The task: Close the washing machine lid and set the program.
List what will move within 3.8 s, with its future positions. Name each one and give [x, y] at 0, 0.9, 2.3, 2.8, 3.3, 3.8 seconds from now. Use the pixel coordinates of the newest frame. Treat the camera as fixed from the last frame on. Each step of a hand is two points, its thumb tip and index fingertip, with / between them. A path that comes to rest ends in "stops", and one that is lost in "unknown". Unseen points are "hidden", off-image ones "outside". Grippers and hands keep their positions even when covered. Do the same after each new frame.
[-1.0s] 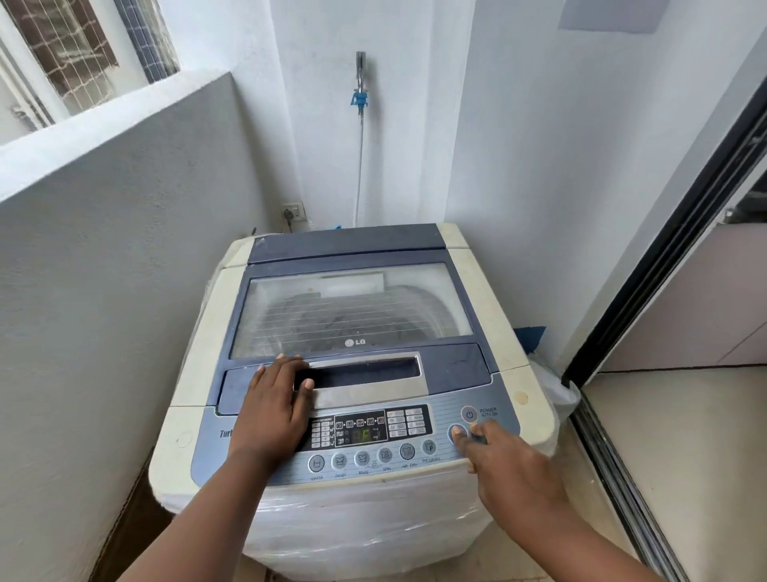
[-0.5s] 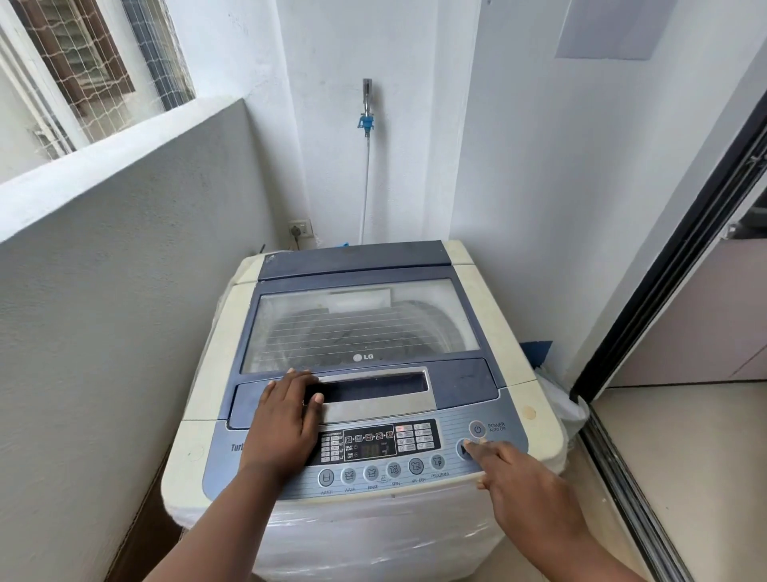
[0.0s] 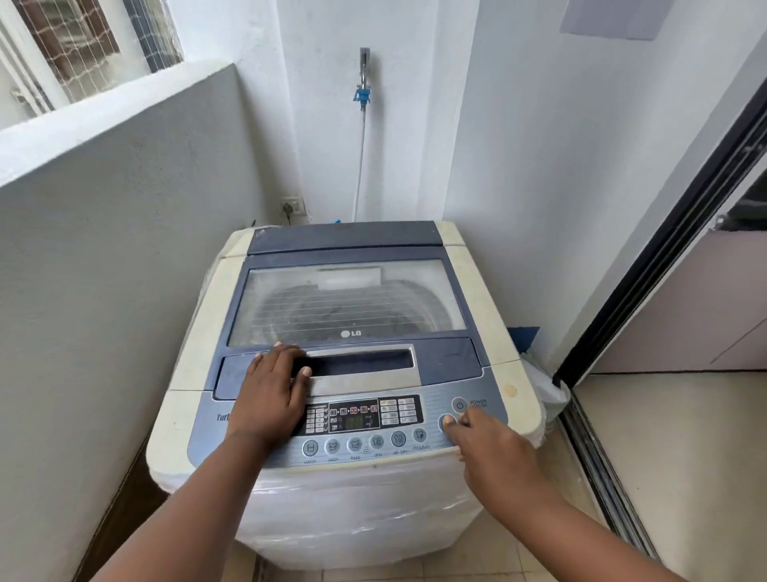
left hand: [304, 368]/[305, 361] [335, 445]/[321, 371] unknown
right hand: [470, 463]/[447, 433] [418, 421]/[430, 378] unknown

